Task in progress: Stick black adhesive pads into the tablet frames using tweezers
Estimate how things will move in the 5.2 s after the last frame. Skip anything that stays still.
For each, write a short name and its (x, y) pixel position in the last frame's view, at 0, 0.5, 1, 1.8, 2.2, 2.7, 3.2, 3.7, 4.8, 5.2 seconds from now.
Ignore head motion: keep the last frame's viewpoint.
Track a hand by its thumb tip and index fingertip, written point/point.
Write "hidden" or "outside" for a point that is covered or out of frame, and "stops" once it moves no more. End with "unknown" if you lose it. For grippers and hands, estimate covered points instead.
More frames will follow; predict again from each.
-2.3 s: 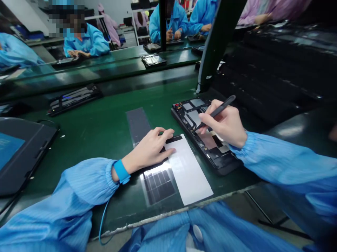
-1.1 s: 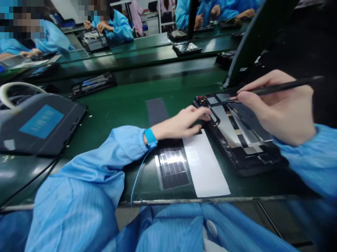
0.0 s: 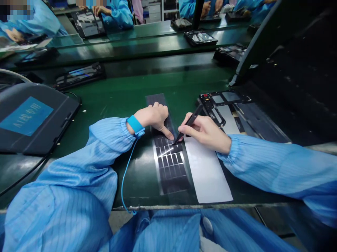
black tweezers: (189, 124) (231, 99) (228, 99) (230, 95) (229, 95) (237, 87) (243, 94) (245, 89) (220, 108) (220, 108)
black open tablet frame: (242, 120) (242, 120) (242, 120) (242, 120) (242, 120) (242, 120) (241, 134) (208, 74) (124, 28) (124, 28)
left hand: (173, 142)/(164, 119) (203, 122)/(196, 118) (207, 139)/(208, 136) (205, 140)/(209, 144) (205, 141)/(211, 140) (227, 153)/(227, 149) (226, 111)/(205, 123) (166, 51)/(162, 55) (205, 150)/(210, 132) (202, 151)/(207, 132)
right hand: (177, 127)/(184, 130) (219, 101)/(227, 110) (216, 97)/(221, 106) (221, 96)/(224, 102) (220, 95)/(223, 102) (231, 87)/(231, 103) (234, 99)/(243, 107) (237, 91)/(233, 101) (215, 111)/(220, 115) (214, 111)/(220, 115)

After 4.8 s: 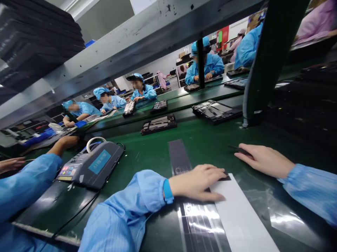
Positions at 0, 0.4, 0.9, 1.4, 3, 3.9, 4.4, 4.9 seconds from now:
black tweezers: (241, 150) (241, 151) (241, 150) (222, 113) (208, 111) (219, 134) (231, 157) (241, 147)
black open tablet frame: (217, 111) (217, 111) (217, 111) (204, 113) (189, 114) (268, 181) stops
left hand: (229, 199)/(231, 177) (227, 200)/(229, 177) (227, 199)/(230, 177) (227, 199)/(229, 177) (226, 197)/(230, 178) (210, 179)/(215, 177) (208, 179)/(219, 177) (209, 180)/(219, 179)
right hand: (236, 153)/(245, 158) (235, 154)/(244, 158) (236, 154)/(244, 157) (217, 120)/(219, 117) (201, 112)/(200, 115) unknown

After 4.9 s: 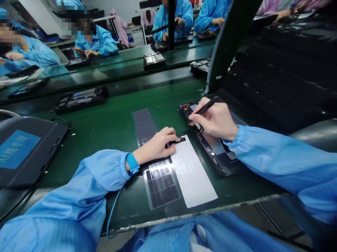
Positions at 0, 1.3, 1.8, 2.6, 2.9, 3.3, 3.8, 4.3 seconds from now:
black tweezers: (203, 110) (249, 103) (172, 138) (206, 102) (203, 109) (201, 107) (200, 107) (203, 105)
left hand: (173, 145)/(181, 142) (194, 147)/(201, 148) (161, 152)/(157, 144) (169, 149)/(157, 141) (193, 142)/(191, 139) (190, 147)/(187, 144) (190, 147)/(192, 151) (191, 152)/(196, 155)
right hand: (189, 119)/(195, 122) (222, 105)/(229, 109) (166, 147)/(169, 147) (192, 109)/(196, 114) (194, 110)/(200, 116) (192, 108)/(200, 114) (193, 109)/(200, 115) (196, 107)/(201, 112)

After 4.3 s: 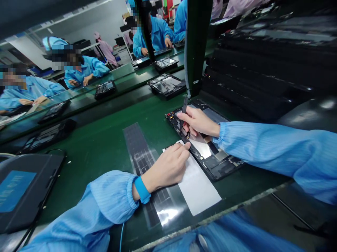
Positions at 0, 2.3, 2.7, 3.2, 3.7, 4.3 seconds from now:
black tweezers: (184, 112) (172, 88) (192, 92) (245, 103) (212, 119) (179, 136)
black open tablet frame: (167, 85) (152, 92) (151, 96) (203, 123) (208, 142) (208, 142)
left hand: (180, 159)/(186, 162) (144, 100)/(144, 101) (134, 101)/(138, 105) (166, 157)/(173, 153) (165, 153)/(170, 147) (168, 152)/(169, 154)
right hand: (178, 114)/(184, 119) (166, 89)/(168, 91) (160, 86)/(168, 86) (233, 113)/(258, 118) (235, 113)/(230, 133) (173, 144)/(177, 144)

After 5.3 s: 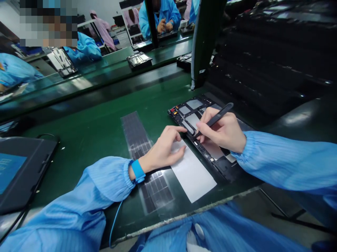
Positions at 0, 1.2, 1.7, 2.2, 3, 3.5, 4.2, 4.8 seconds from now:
black tweezers: (213, 120) (145, 137) (142, 133) (150, 98) (142, 132) (172, 84) (185, 109) (185, 108)
left hand: (183, 147)/(178, 144) (140, 148)/(139, 142) (140, 147)/(142, 140) (141, 146)/(141, 140) (140, 147)/(142, 141) (146, 140)/(141, 139) (184, 155)/(185, 153) (183, 154)/(187, 154)
right hand: (195, 127)/(206, 131) (139, 146)/(142, 146) (135, 141)/(140, 140) (134, 111)/(144, 111) (136, 138)/(138, 138) (158, 102)/(167, 107) (179, 115)/(184, 119) (180, 113)/(184, 117)

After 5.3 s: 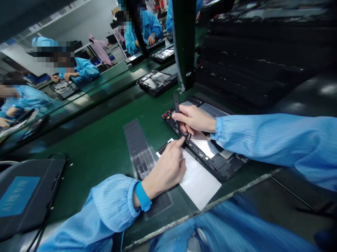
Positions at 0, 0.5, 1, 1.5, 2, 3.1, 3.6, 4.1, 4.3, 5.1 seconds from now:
black tweezers: (177, 113) (185, 95) (190, 88) (196, 81) (186, 113) (165, 78) (247, 102) (197, 123) (179, 131) (177, 133)
black open tablet frame: (205, 139) (205, 139) (206, 133) (157, 110) (96, 118) (72, 131) stops
black open tablet frame: (156, 82) (156, 82) (156, 82) (156, 82) (156, 82) (147, 97) (203, 123) (202, 132) stops
left hand: (182, 161)/(189, 152) (195, 162)/(189, 163) (184, 120)/(174, 142) (121, 93)/(122, 103) (92, 118)/(94, 119) (111, 93)/(118, 94) (168, 156)/(173, 148) (167, 153)/(170, 151) stops
right hand: (172, 117)/(176, 120) (179, 101)/(187, 110) (202, 102)/(203, 104) (193, 86)/(190, 99) (183, 118)/(189, 118) (161, 82)/(166, 84) (226, 108)/(238, 115) unknown

